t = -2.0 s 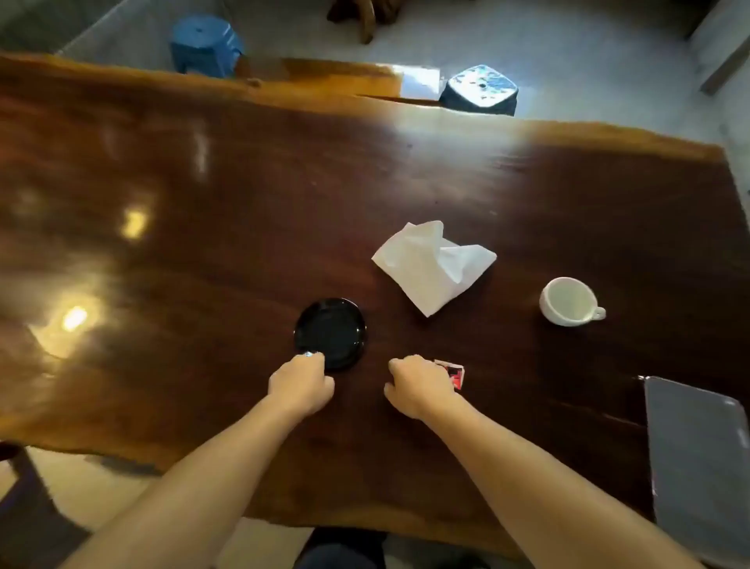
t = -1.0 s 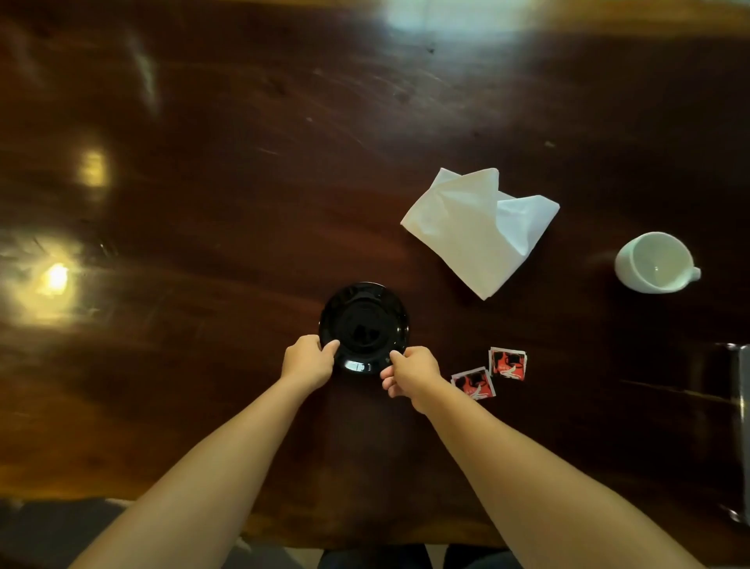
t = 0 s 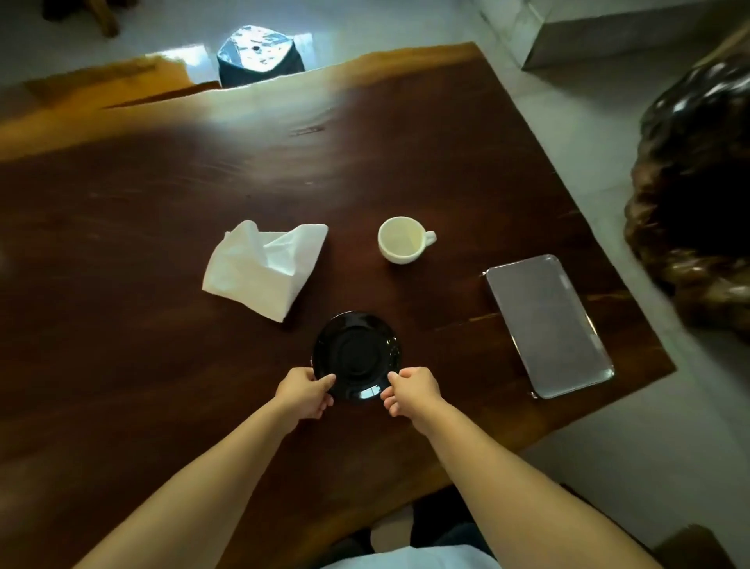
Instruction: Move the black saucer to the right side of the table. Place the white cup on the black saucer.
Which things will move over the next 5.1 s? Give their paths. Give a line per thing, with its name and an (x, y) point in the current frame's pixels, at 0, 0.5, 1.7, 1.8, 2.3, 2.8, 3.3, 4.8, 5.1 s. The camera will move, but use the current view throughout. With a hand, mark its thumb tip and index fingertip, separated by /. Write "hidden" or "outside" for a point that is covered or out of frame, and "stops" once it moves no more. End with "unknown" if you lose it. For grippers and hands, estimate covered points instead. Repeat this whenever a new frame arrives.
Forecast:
black saucer: (356, 355) (451, 345) (468, 336) stops
left hand: (332, 376)/(329, 386) (433, 370)/(430, 378) (455, 361)/(443, 368) (456, 363)/(449, 370) (458, 364)/(457, 371) (448, 364)/(451, 375) (394, 366)/(398, 373) (397, 271)/(392, 267) (406, 267)/(384, 257)
right hand: (393, 375)/(402, 369) (489, 361)/(485, 360) (504, 345)/(511, 354) (505, 347)/(512, 357) (501, 349)/(499, 367) (507, 345)/(506, 354) (461, 332)/(461, 345) (412, 207)/(386, 206) (414, 220)/(386, 217)

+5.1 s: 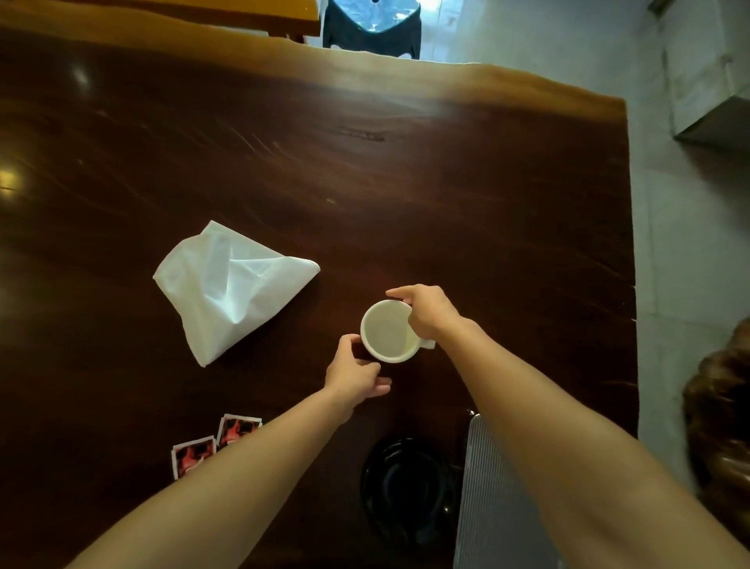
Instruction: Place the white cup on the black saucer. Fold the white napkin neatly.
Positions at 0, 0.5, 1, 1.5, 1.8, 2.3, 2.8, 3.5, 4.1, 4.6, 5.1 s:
white cup: (390, 331) (372, 348) (381, 390) (410, 462) (417, 496) stops
left hand: (378, 367)/(363, 338) (370, 377)/(348, 319) (383, 432)/(363, 356) (409, 512)/(392, 424) (409, 542)/(401, 460) (402, 550)/(400, 474) (409, 543)/(404, 474) (399, 538)/(389, 476) (368, 505)/(358, 472) (277, 482)/(278, 482) (175, 395)/(177, 398)
right hand: (419, 313)/(390, 290) (373, 373)/(387, 326) (375, 428)/(406, 370) (414, 511)/(440, 437) (423, 539)/(445, 472) (416, 547)/(442, 480) (419, 541)/(442, 471) (421, 546)/(445, 467) (461, 509)/(462, 470) (343, 474)/(341, 466) (244, 380)/(257, 360)

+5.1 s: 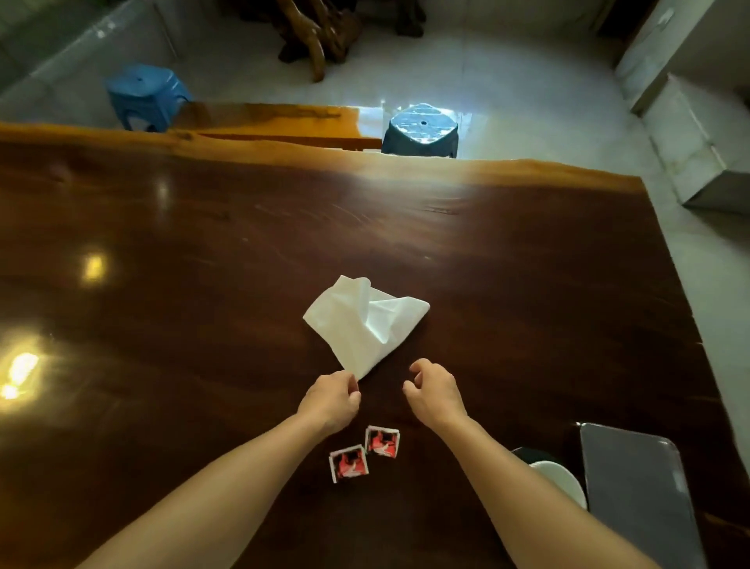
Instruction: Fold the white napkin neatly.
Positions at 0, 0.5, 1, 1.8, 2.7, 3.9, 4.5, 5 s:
white napkin: (362, 321) (364, 325) (364, 340) (352, 351) (329, 430) (160, 264) (237, 433) (256, 414)
left hand: (356, 391)/(356, 395) (372, 292)/(362, 270) (360, 315)/(361, 311) (330, 339)/(338, 345) (34, 386)/(61, 380) outside (70, 491)/(83, 494) (130, 390)/(129, 402)
right hand: (407, 379)/(409, 367) (384, 308)/(389, 290) (401, 332)/(393, 330) (401, 322)/(394, 321) (566, 331)/(542, 326) (357, 233)/(337, 237) (369, 425)/(348, 436) (354, 360)/(352, 365)

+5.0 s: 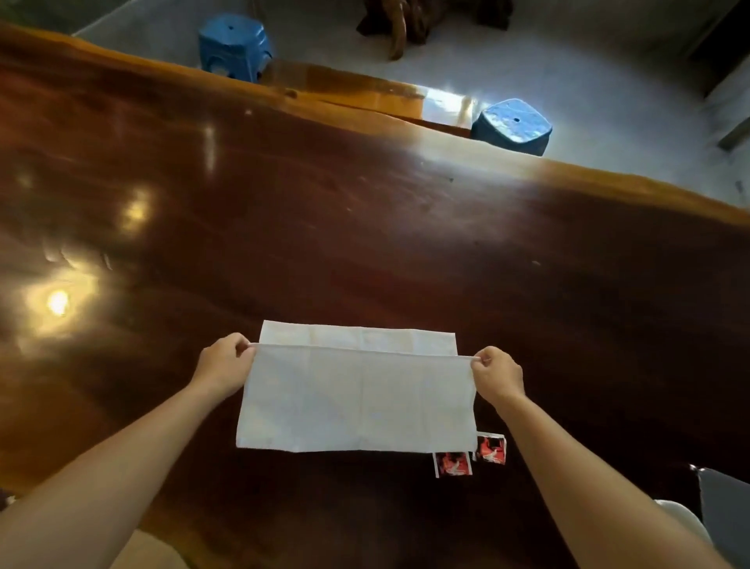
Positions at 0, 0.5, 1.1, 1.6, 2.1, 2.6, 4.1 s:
left hand: (253, 347)/(252, 358) (263, 325)/(261, 338) (260, 340)/(253, 358) (248, 432)/(244, 433) (249, 441)/(234, 444) (260, 451)/(249, 461) (353, 347)/(365, 347)
right hand: (478, 358)/(473, 362) (459, 330)/(457, 342) (453, 347)/(458, 355) (469, 427)/(468, 419) (467, 430)/(479, 430) (468, 431)/(475, 429) (376, 444)/(394, 441)

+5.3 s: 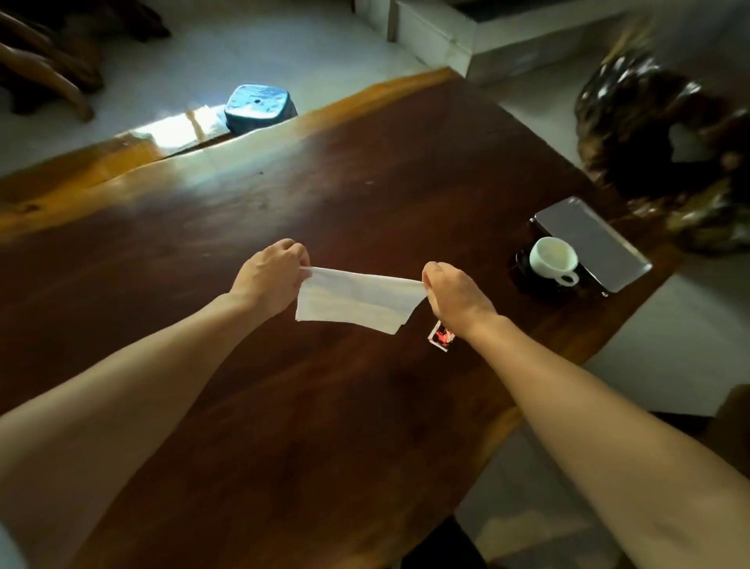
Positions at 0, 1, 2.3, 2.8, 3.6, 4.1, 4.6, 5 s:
white napkin: (359, 297) (365, 356) (373, 359) (376, 358) (379, 359) (377, 361) (381, 351) (386, 358)
left hand: (307, 266)/(304, 266) (326, 354)/(315, 349) (336, 391)/(323, 405) (347, 381)/(345, 382) (341, 378)/(323, 374) (359, 367)/(339, 312) (335, 336)/(348, 322) (342, 385)/(354, 357)
right hand: (434, 286)/(427, 284) (427, 328)/(422, 329) (415, 378)/(412, 376) (414, 340)/(413, 338) (430, 351)/(426, 347) (397, 348)/(382, 306) (413, 311)/(404, 317) (430, 364)/(420, 353)

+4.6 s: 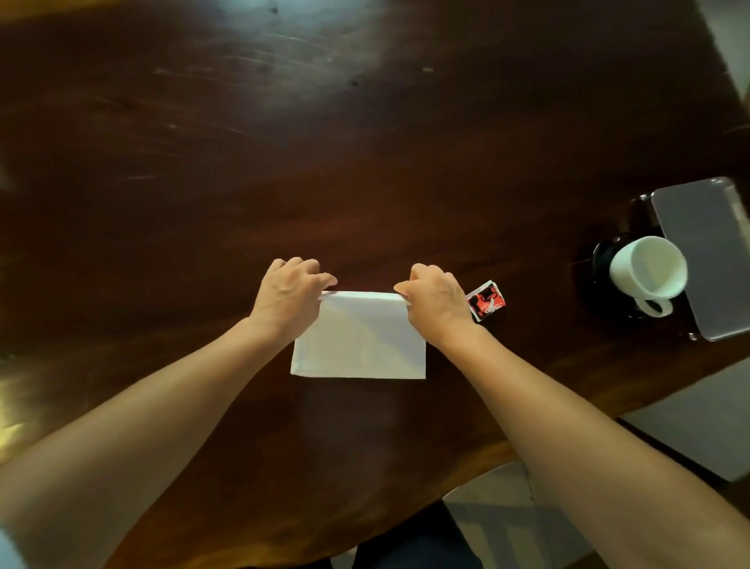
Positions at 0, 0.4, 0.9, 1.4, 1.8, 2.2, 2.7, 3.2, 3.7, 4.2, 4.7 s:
white napkin: (361, 334) (364, 345) (361, 347) (361, 344) (359, 342) (349, 345) (326, 342) (328, 342) (319, 370) (321, 375) (323, 377)
left hand: (307, 297)/(330, 282) (298, 362)/(325, 330) (330, 371)/(332, 326) (340, 351)/(336, 309) (335, 344)/(323, 301) (327, 362)/(306, 320) (369, 449)/(332, 399) (334, 400)/(321, 357) (338, 406)/(318, 354) (258, 383)/(266, 356) (318, 394)/(320, 348)
right hand: (419, 295)/(406, 297) (417, 370)/(409, 352) (384, 386)/(403, 342) (326, 350)/(346, 309) (370, 346)/(390, 305) (373, 340)/(377, 297) (329, 285)/(355, 236) (328, 284)/(341, 273) (330, 351)/(318, 341) (339, 411)/(326, 392) (299, 372)/(310, 338)

